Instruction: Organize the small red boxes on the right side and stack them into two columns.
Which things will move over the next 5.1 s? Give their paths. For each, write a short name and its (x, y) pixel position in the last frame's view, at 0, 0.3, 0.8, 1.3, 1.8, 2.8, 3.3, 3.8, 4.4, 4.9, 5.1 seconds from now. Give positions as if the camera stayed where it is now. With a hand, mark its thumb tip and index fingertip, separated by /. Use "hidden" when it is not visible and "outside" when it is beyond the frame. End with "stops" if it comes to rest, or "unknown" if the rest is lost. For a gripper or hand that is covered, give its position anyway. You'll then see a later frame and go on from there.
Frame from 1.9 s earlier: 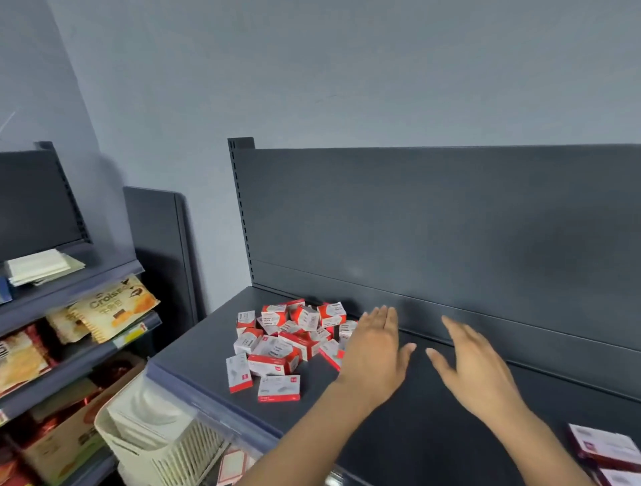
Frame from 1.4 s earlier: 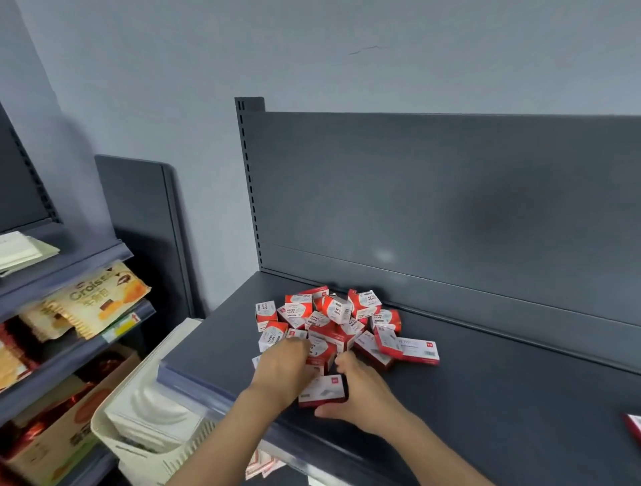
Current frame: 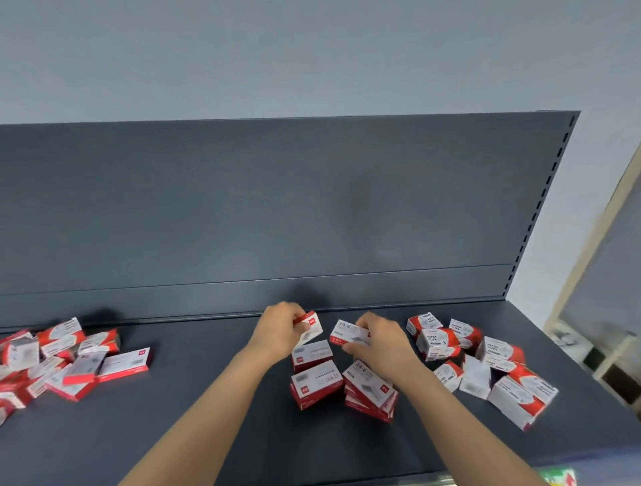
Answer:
flat red and white staple box: (350, 334) (343, 334) (315, 351) (321, 351) stops
flat red and white staple box: (309, 327) (313, 343) (300, 337) hidden hidden (297, 340) stops
red and white paper clip box: (61, 336) (61, 336) (61, 336) (61, 336) (56, 335) (139, 306) (393, 300) (459, 319) hidden hidden hidden
red and white paper clip box: outside outside outside outside outside (65, 290) (359, 286) (449, 302) (433, 315) stops
left hand: (305, 320)/(307, 321) (313, 330)/(312, 339) (279, 324)/(275, 335) (147, 337)/(122, 304) outside (66, 306)/(66, 287) (358, 285)/(358, 273) (433, 296)/(432, 307) (396, 272)/(378, 247) (164, 313)/(151, 286) (29, 346)/(18, 322)
right hand: (344, 341)/(355, 328) (337, 340)/(347, 323) (306, 344)/(314, 338) (176, 324)/(195, 285) (42, 348)/(40, 309) (125, 320)/(134, 289) (386, 311)/(400, 280) (463, 323)/(469, 306) (412, 281)/(422, 260) (189, 311)/(205, 279) (75, 347)/(102, 314)

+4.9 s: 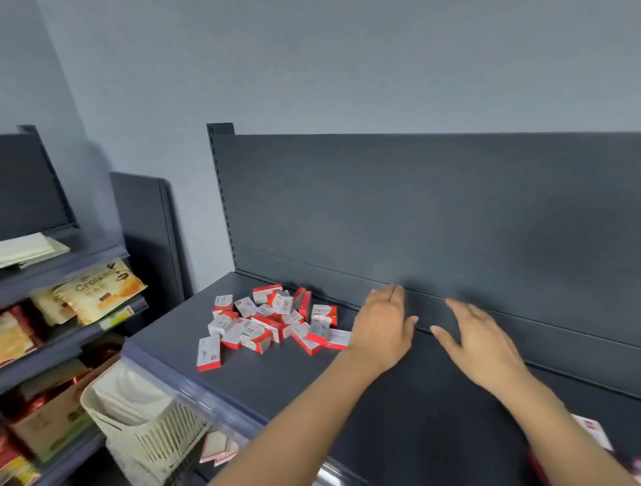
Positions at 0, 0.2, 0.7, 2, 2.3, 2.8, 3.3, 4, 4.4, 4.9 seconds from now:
flat red and white staple box: (208, 353) (208, 353) hidden (581, 353) outside (614, 425) hidden hidden hidden (525, 389)
red and white paper clip box: (255, 337) (255, 337) (256, 333) outside outside outside hidden hidden hidden hidden
flat red and white staple box: (233, 335) (233, 335) (233, 335) (233, 335) (233, 335) (233, 335) (233, 335) (245, 332) (246, 329) (251, 328)
flat red and white staple box: (267, 326) (267, 326) (267, 326) (267, 326) (267, 326) (267, 326) (267, 326) (267, 326) (263, 315) (290, 320)
left hand: (412, 314)/(398, 284) (307, 302)/(299, 281) (238, 341)/(210, 330) (575, 370)/(571, 355) (636, 409)/(624, 387) (618, 410)/(573, 382) (434, 315)/(407, 283) (247, 315)/(242, 317) (238, 333)/(244, 329) (251, 330)/(248, 317)
right hand: (433, 320)/(447, 292) (332, 315)/(348, 294) (241, 329)/(257, 314) outside outside outside (489, 329)/(509, 294) (264, 314)/(278, 303) (263, 322)/(266, 309) (295, 320)/(300, 306)

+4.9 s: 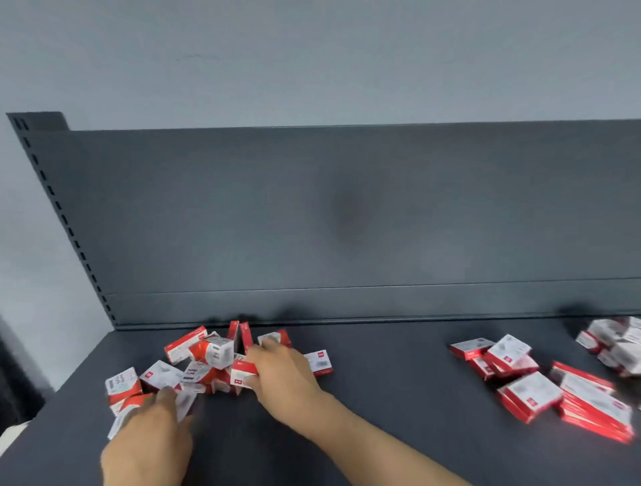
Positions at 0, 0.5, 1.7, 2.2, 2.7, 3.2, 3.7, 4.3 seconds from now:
flat red and white staple box: (184, 403) (488, 309) hidden hidden hidden hidden hidden hidden
flat red and white staple box: (243, 373) (471, 313) hidden hidden hidden (512, 348) stops
red and white paper clip box: (214, 351) (214, 351) (214, 351) (214, 351) (222, 345) (221, 345) (316, 308) (593, 331)
flat red and white staple box: (279, 367) (279, 367) (279, 367) (279, 367) (270, 357) (267, 368) (364, 340) outside
left hand: (194, 410)/(179, 392) (442, 316)/(430, 289) (445, 315)/(408, 283) (246, 368)/(223, 347) (234, 338)/(206, 316) (236, 346)/(214, 327) (336, 310)/(310, 285) (618, 337)/(571, 298)
right hand: (255, 371)/(254, 350) (476, 309)/(477, 300) (463, 316)/(456, 287) (286, 357)/(300, 331) (255, 359)/(281, 336) (260, 370)/(277, 351) (361, 345)/(374, 330) outside

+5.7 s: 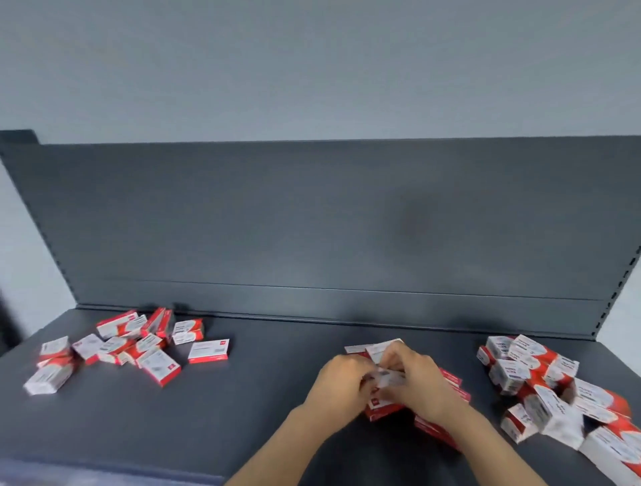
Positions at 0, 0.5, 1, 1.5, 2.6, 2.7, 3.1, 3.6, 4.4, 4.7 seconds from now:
red and white paper clip box: (49, 377) (49, 377) (49, 377) (54, 370) (253, 300) (318, 304) (493, 320) (477, 350) hidden hidden
red and white paper clip box: (146, 348) (146, 348) (146, 348) (139, 348) (293, 309) (362, 315) (596, 347) (611, 381) hidden hidden
left hand: (369, 379)/(374, 384) (344, 368)/(344, 352) (132, 357)/(135, 342) (67, 358)/(44, 352) (264, 307)/(259, 291) (333, 311)/(325, 295) (509, 322)/(488, 323) (478, 350)/(470, 350) (377, 302)/(354, 282) (216, 327)/(218, 315)
right hand: (374, 388)/(384, 371) (363, 379)/(365, 362) (156, 362)/(167, 341) (112, 362)/(139, 335) (272, 311)/(297, 283) (342, 318)/(366, 290) (577, 347)/(602, 322) (595, 385)/(609, 361) (400, 308)/(413, 276) (243, 324)/(264, 293)

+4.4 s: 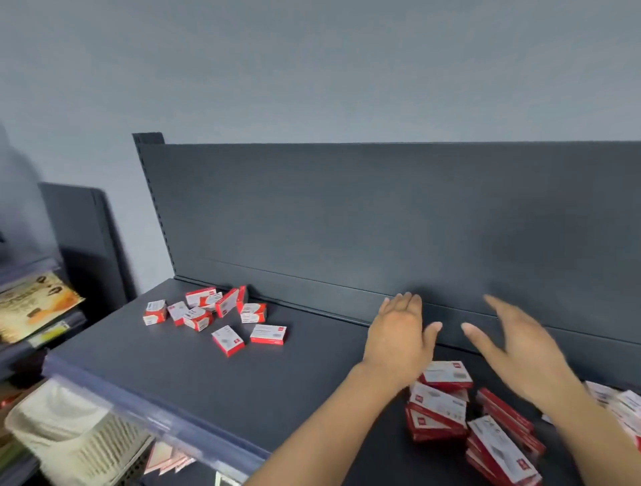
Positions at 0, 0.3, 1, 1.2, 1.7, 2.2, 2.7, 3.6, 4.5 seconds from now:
flat red and white staple box: (227, 341) (227, 341) (237, 348) (240, 348) (320, 334) (430, 464) outside stops
flat red and white staple box: (268, 334) (265, 334) (258, 334) (258, 339) (341, 348) (475, 481) (470, 484) stops
red and white paper clip box: (197, 319) (197, 319) (197, 319) (197, 319) (197, 319) (197, 319) (197, 319) (207, 320) (240, 312)
left hand: (436, 315)/(413, 292) (275, 312)/(279, 303) (226, 349)/(244, 322) (237, 348)/(250, 326) (317, 337)/(321, 326) (447, 473)/(453, 427) (431, 437)/(427, 414) (203, 315)/(206, 287) (243, 308)/(251, 288)
right hand: (463, 327)/(483, 295) (299, 314)/(322, 289) (253, 341)/(270, 315) (252, 342)/(267, 328) (327, 344)/(348, 330) outside/(464, 467) (425, 481)/(439, 442) (227, 315)/(247, 285) (248, 314)/(271, 305)

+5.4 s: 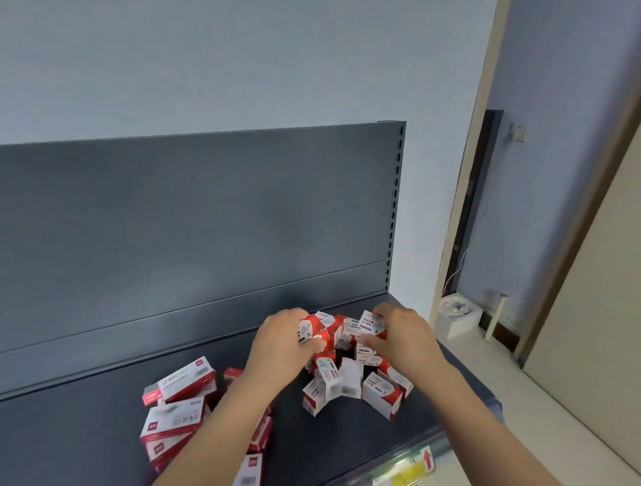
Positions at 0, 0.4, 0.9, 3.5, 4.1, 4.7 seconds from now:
red and white paper clip box: (309, 329) (313, 335) hidden (310, 347) stops
red and white paper clip box: (372, 325) (364, 334) hidden (369, 344) (369, 344) hidden
red and white paper clip box: outside outside outside outside (287, 301) hidden
red and white paper clip box: outside outside outside (9, 368) (368, 298) hidden
left hand: (326, 335)/(312, 314) (327, 339)/(314, 328) (214, 319)/(188, 303) (39, 370)/(30, 339) (297, 304)/(282, 304) (292, 304)/(273, 299)
right hand: (355, 331)/(370, 311) (355, 342)/(364, 324) (233, 336)/(256, 287) (4, 376)/(43, 332) (354, 303)/(366, 287) (336, 296)/(348, 288)

